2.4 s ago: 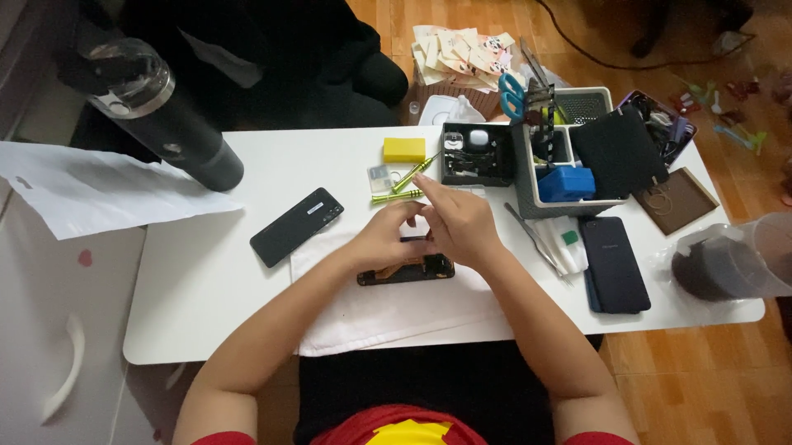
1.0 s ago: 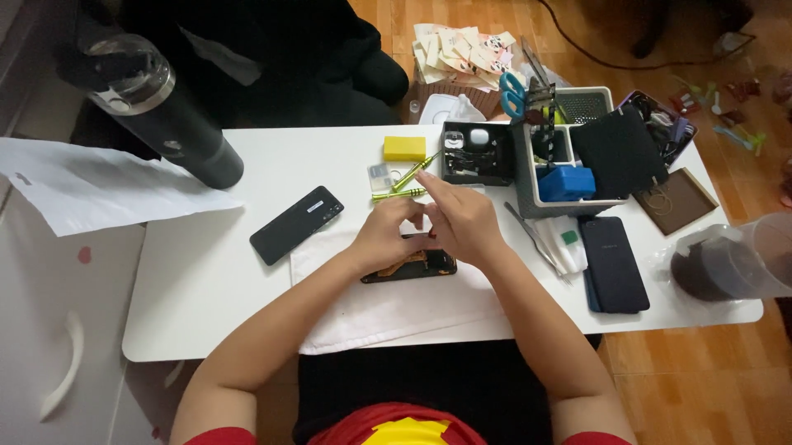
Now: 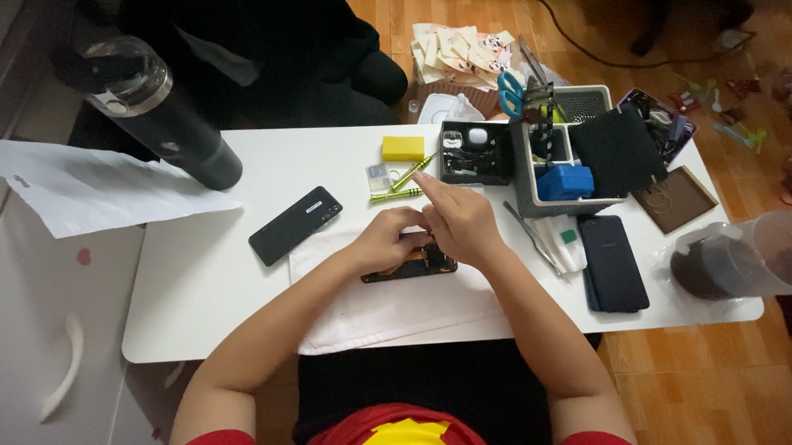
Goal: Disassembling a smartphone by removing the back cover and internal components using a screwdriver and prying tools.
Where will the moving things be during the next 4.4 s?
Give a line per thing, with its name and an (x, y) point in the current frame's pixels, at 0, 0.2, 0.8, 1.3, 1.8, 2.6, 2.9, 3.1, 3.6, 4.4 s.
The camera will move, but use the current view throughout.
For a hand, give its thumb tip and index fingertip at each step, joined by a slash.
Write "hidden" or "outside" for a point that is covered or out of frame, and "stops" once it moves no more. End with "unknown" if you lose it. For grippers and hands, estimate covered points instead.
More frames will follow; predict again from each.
left hand: (432, 236)/(435, 232) (438, 239)/(429, 230) (436, 254)/(428, 248) (436, 258)/(429, 253) (437, 259)/(420, 247) (444, 265)/(437, 257) (444, 269)/(442, 257) (445, 267)/(434, 250) (451, 270)/(448, 251) (448, 271)/(441, 260)
right hand: (425, 205)/(412, 173) (427, 206)/(413, 174) (426, 210)/(410, 184) (426, 213)/(411, 188) (418, 218)/(404, 200) (428, 244)/(410, 220) (431, 244)/(412, 219) (432, 242)/(413, 218) (436, 241)/(416, 215) (437, 238)/(420, 215)

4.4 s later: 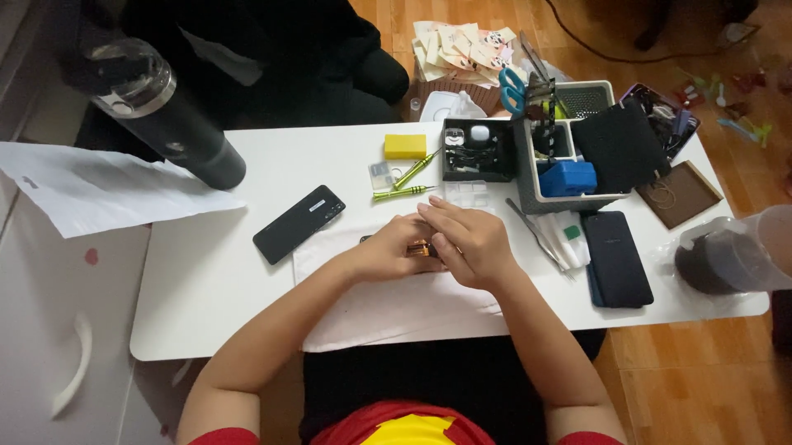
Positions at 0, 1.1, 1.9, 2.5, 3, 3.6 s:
left hand: (452, 267)/(445, 256) (451, 272)/(444, 260) (449, 262)/(436, 248) (443, 233)/(440, 234) (439, 253)/(435, 243) (453, 221)/(449, 219)
right hand: (440, 234)/(423, 211) (441, 236)/(423, 211) (440, 234)/(426, 203) (457, 216)/(443, 188) (477, 205)/(467, 173) (558, 177)/(552, 153)

